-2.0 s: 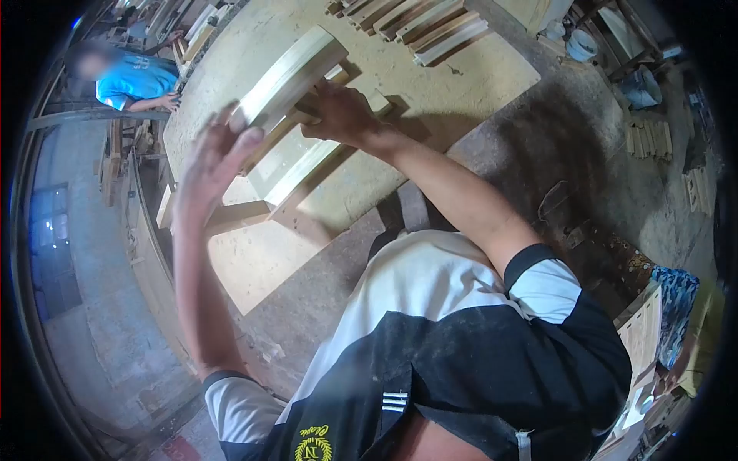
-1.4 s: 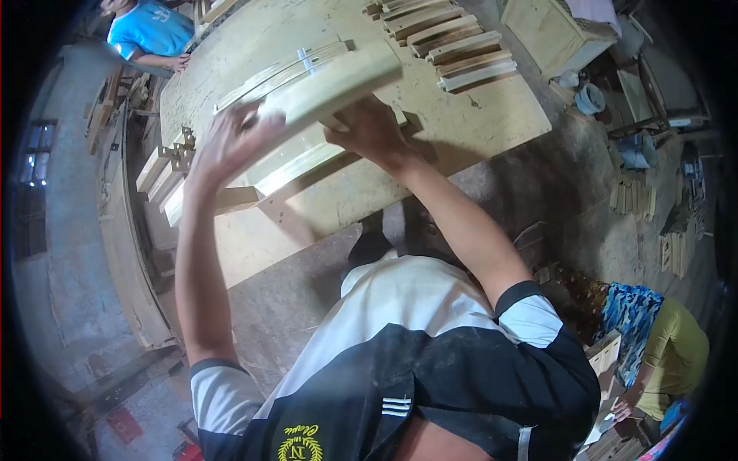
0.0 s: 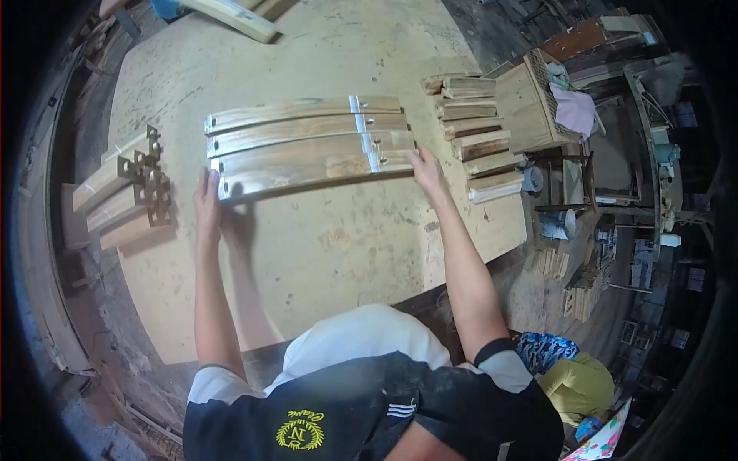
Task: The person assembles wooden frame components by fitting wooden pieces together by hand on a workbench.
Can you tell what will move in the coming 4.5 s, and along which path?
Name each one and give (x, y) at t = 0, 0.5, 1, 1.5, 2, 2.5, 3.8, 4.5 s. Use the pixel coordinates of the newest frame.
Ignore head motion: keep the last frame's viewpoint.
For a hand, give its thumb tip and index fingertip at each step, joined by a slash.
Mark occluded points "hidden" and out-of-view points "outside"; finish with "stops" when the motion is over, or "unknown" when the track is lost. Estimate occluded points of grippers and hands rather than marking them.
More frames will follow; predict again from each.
long curved wooden rail: (314, 174) (340, 255) (329, 239) (356, 239) (334, 254) stops
long curved wooden rail: (311, 153) (335, 237) (329, 221) (348, 217) (330, 231) stops
pair of short wooden slats: (496, 188) (496, 188) (496, 188) (502, 191) (503, 238) (474, 274) (419, 219) (414, 234)
left hand: (215, 171)/(210, 169) (244, 273)/(231, 261) (228, 238)/(228, 226) (333, 277)/(331, 223) (443, 280)/(434, 246) (458, 282)/(464, 265) (449, 222)/(429, 211) (328, 319)/(287, 299)
right hand: (407, 152)/(420, 146) (431, 213)/(438, 207) (425, 182)/(430, 174) (488, 183)/(492, 194) (508, 278)/(497, 248) (488, 279)/(495, 258) (422, 237)/(421, 223) (376, 284)/(382, 278)

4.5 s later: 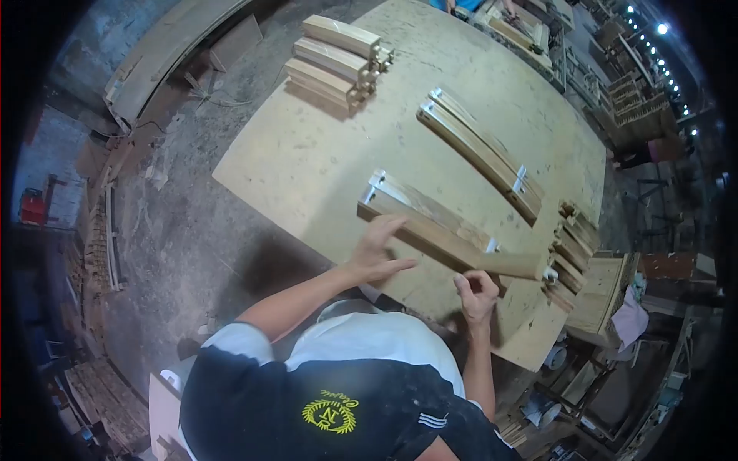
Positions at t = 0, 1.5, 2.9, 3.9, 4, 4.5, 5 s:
long curved wooden rail: (438, 217) (438, 217) (443, 219) (477, 201) (481, 208) (494, 228) (505, 220)
short thick wooden crosspiece: hidden (373, 156) (378, 192) stops
left hand: (414, 262)/(410, 218) (378, 116)/(383, 114) (359, 155)/(369, 167) (328, 143)/(365, 115) (366, 130)/(384, 109) (373, 150)/(387, 124) (521, 282)/(570, 222)
right hand: (458, 277)/(463, 279) (361, 199)/(393, 159) (520, 287)/(520, 287) (599, 276)/(598, 276) (598, 280)/(600, 276) stops

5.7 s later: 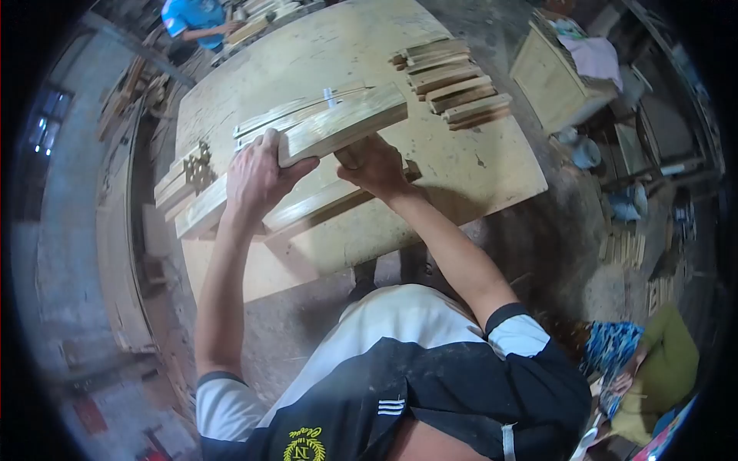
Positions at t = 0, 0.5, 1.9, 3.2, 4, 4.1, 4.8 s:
long curved wooden rail: (306, 141) (301, 151) (280, 81) stops
long curved wooden rail: (302, 116) (302, 116) (307, 156) (331, 197) (316, 210) stops
long curved wooden rail: (297, 105) (297, 105) (304, 143) (327, 181) (309, 192) stops
pair of short wooden slats: (357, 156) (362, 160) (313, 44) stops
pair of short wooden slats: (477, 112) (477, 112) (477, 112) (477, 112) (495, 126) (495, 130) (358, 132)
left hand: (317, 161)/(278, 148) (304, 136)/(281, 155) (329, 151)/(308, 122) (242, 208)/(250, 220) (248, 202)/(239, 199) (251, 197)/(246, 193) (359, 112)/(355, 117)
right hand: (339, 168)/(354, 130) (339, 172)/(347, 139) (392, 157)/(405, 151) (388, 142)/(401, 153) (486, 141)/(487, 137) (485, 142)/(485, 136) (376, 167)/(371, 152)

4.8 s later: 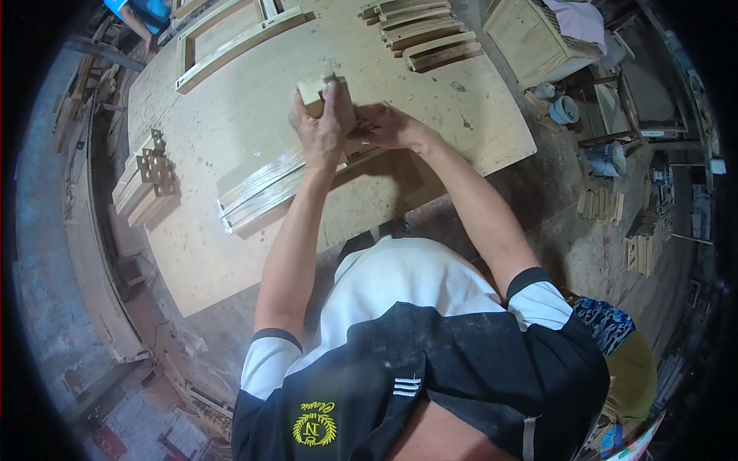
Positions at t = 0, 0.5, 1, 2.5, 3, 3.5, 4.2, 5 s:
long curved wooden rail: (274, 179) (274, 179) (274, 179) (274, 179) (274, 179) (274, 179) (289, 160) (197, 198)
pair of short wooden slats: (329, 104) (341, 130) (356, 140) stops
short thick wooden crosspiece: hidden hidden (142, 235) (169, 244) (182, 217) (203, 215) (211, 225) (211, 225)
left hand: (330, 81)/(325, 86) (351, 119)/(339, 115) (354, 159)/(301, 120) (153, 238)/(176, 220) (145, 192)/(159, 186) (160, 228)/(168, 219) (209, 198)/(216, 189) (137, 289)/(134, 251)
right hand: (352, 141)/(345, 123) (367, 153)/(357, 138) (383, 165)/(391, 153) (196, 266)/(191, 230) (213, 234)/(209, 212) (246, 227)/(221, 212) (401, 111)/(407, 110) (397, 63)/(412, 57)

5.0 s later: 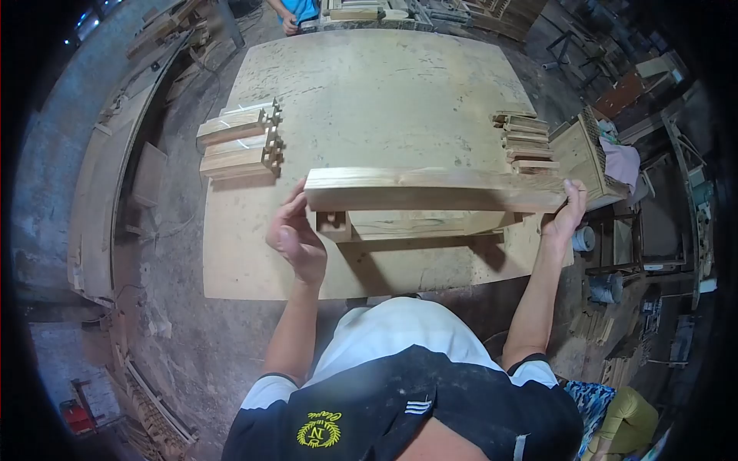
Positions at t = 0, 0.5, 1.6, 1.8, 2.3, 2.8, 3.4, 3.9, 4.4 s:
long curved wooden rail: (436, 190) (441, 187) (487, 198) (487, 198) (548, 213) (538, 204) (543, 208) (542, 218) (529, 245)
pair of short wooden slats: (513, 218) (513, 218) (513, 218) (513, 218) (501, 211) (501, 207) (504, 209) (500, 214) (495, 217)
left hand: (282, 230)/(298, 189) (301, 185)/(317, 156) (330, 206)/(321, 169) (509, 232)/(506, 169) (507, 216)/(491, 199) (499, 209)/(480, 188) (504, 212)/(481, 187) (498, 218)/(481, 196) (512, 231)/(478, 176)
right hand: (566, 182)/(572, 182) (577, 190)/(580, 189) (565, 193)/(564, 179) (566, 189)/(562, 176) (495, 215)/(508, 195) (492, 216)/(506, 199) (494, 217)/(507, 196) (490, 220)/(503, 199) (482, 220)/(497, 199)

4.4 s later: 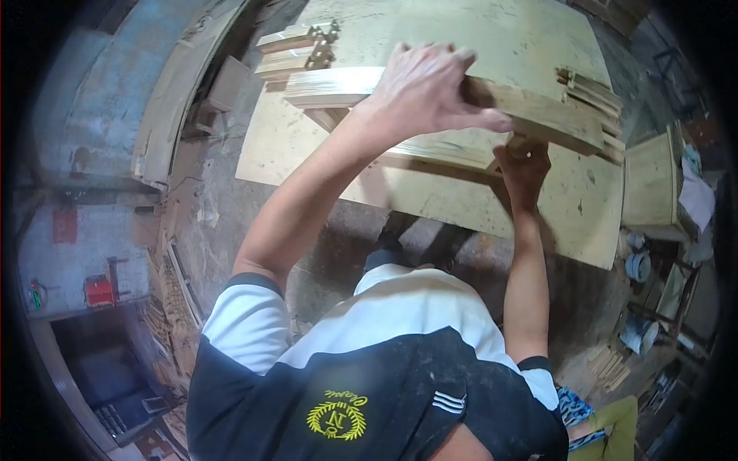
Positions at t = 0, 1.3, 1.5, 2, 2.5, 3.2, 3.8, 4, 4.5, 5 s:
long curved wooden rail: (432, 156) outside outside stops
long curved wooden rail: (467, 98) (430, 40) outside stops
pair of short wooden slats: (520, 148) (476, 24) outside stops
short thick wooden crosspiece: (326, 116) (365, 22) outside stops
batch of slotted wooden rails: hidden hidden hidden outside outside outside outside outside (402, 459) (459, 440)
left hand: (503, 131)/(467, 63) (449, 55)/(439, 32) (509, 122)/(514, 101) (490, 218)/(509, 195) (436, 196)/(454, 179) (477, 328)/(496, 317) (483, 446)/(479, 447) (476, 449)/(472, 451) (455, 455)/(457, 453) (496, 433)/(513, 426)

